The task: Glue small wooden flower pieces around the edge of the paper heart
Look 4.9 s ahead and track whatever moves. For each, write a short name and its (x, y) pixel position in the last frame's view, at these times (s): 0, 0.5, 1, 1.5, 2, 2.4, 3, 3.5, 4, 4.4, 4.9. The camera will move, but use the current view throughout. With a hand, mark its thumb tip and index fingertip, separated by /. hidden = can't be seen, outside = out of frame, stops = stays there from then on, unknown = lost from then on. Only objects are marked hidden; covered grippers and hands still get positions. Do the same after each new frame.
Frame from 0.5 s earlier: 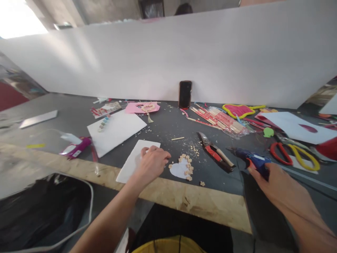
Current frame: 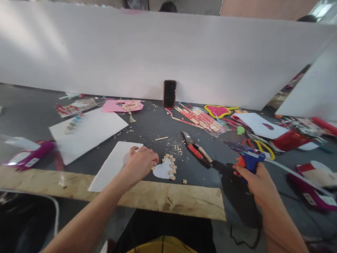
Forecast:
blue hot glue gun: (250, 157) (240, 164) (238, 167) (237, 164) (237, 164) (235, 162) (237, 161) (233, 162) (237, 165) (219, 170) (210, 164)
left hand: (153, 159)/(156, 165) (174, 145)/(175, 147) (176, 147)/(176, 149) (176, 149)/(177, 151) (176, 149)/(178, 152) (176, 150)/(177, 152) (177, 150)/(177, 153) (177, 150)/(177, 153) (177, 149)/(177, 151) (177, 144)/(176, 145) (177, 146)/(177, 145)
right hand: (237, 163)/(240, 160) (233, 172)/(231, 167) (237, 170)/(231, 170) (238, 168)/(230, 168) (231, 169)/(230, 172) (234, 180)/(228, 166) (235, 179)/(240, 160) (234, 180)/(238, 158) (238, 177)/(237, 161) (215, 177)/(214, 165) (206, 171)/(204, 161)

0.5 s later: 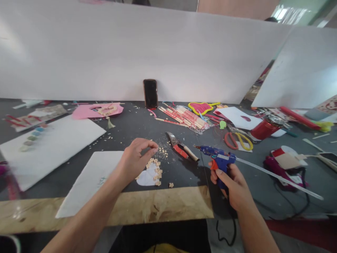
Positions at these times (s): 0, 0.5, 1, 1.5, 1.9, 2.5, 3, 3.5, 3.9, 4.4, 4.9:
blue hot glue gun: (221, 159) (220, 162) (219, 159) (219, 159) (216, 158) (218, 156) (215, 157) (218, 161) (201, 168) (193, 163) (192, 162)
right hand: (216, 167)/(214, 162) (219, 165)/(214, 165) (220, 163)/(213, 163) (213, 165)/(213, 167) (217, 175)/(211, 162) (217, 175)/(222, 154) (216, 176)/(220, 153) (219, 172)/(219, 156) (198, 176)/(197, 163) (189, 171)/(188, 161) (187, 170)/(185, 164)

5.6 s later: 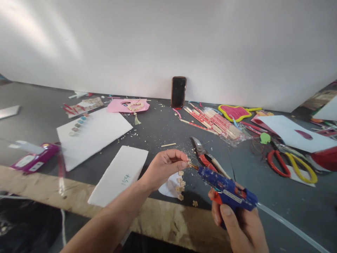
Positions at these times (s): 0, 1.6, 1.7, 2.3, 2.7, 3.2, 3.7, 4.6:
blue hot glue gun: (230, 191) (271, 195) stops
tiny cut wooden bit: (189, 163) (159, 177) (157, 185) (149, 190) (148, 190) (149, 191) stops
left hand: (189, 162)/(187, 161) (156, 178)/(156, 176) (153, 184)/(153, 183) (142, 194)/(145, 193) (143, 194)/(146, 193) (144, 193)/(146, 193) stops
right hand: (223, 201)/(218, 189) (282, 202)/(302, 224) (278, 210)/(293, 219) (197, 207)/(198, 200) (196, 206)/(196, 200) (196, 206)/(194, 199) stops

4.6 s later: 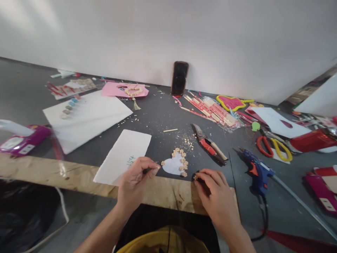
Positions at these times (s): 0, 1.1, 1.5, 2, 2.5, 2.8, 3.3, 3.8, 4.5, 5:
small wooden flower: (195, 177) (192, 191) (185, 199) (184, 196) (185, 194) (183, 199) (182, 199) (178, 190) (161, 166) (166, 158)
tiny cut wooden bit: (160, 167) (169, 180) (181, 193) hidden hidden hidden hidden hidden hidden hidden
left hand: (154, 169)/(156, 168) (163, 181)/(168, 182) (177, 193)/(180, 193) (177, 190)/(184, 191) (178, 189)/(177, 178) (180, 192)/(176, 178) (179, 191)/(175, 177) (177, 189)/(171, 174) (158, 166)/(152, 154) (165, 157)/(165, 150)
right hand: (198, 179)/(196, 175) (197, 191)/(191, 186) (193, 201)/(185, 196) (193, 198)/(184, 192) (194, 198)/(185, 192) (190, 200)/(181, 194) (191, 201)/(182, 195) (196, 194)/(192, 181) (195, 176)/(192, 177) (196, 179)/(193, 178)

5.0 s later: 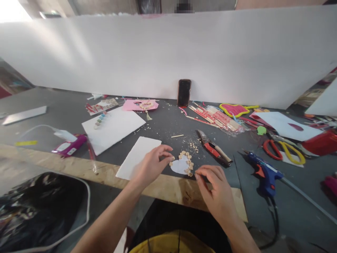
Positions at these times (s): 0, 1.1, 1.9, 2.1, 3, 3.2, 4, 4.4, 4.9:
small wooden flower: (172, 157) (179, 157) (175, 156) (176, 156) (179, 154) (180, 156) (191, 166) (190, 167) (188, 165)
left hand: (171, 156)/(171, 151) (176, 155)/(180, 159) (174, 155)/(176, 155) (171, 153)/(176, 151) (177, 154)/(177, 147) (178, 154)/(177, 147) (191, 163)/(187, 157) (189, 165)/(185, 158) (185, 163)/(181, 157)

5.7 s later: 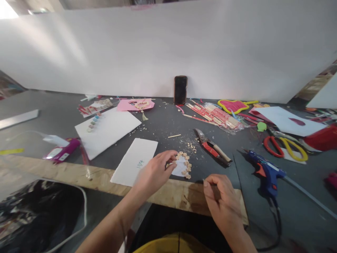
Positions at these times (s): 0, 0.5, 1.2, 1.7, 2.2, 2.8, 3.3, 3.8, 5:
small wooden flower: (176, 160) (175, 159) (170, 159) (177, 157) (188, 171) (187, 176) (188, 176) (184, 177) (177, 157)
left hand: (174, 164)/(178, 154) (174, 163)/(179, 151) (168, 160)/(173, 158) (173, 158)/(176, 157) (185, 169)/(189, 162) (184, 172)/(186, 158) (193, 183)/(190, 160) (186, 180)/(184, 158) (173, 160)/(175, 149)
right hand: (207, 183)/(206, 185) (206, 183)/(205, 186) (204, 183)/(204, 185) (204, 183)/(203, 183) (193, 174)/(189, 166) (193, 176)/(190, 177) (192, 176)/(189, 177) (199, 174)/(196, 174) (218, 184)/(214, 187)

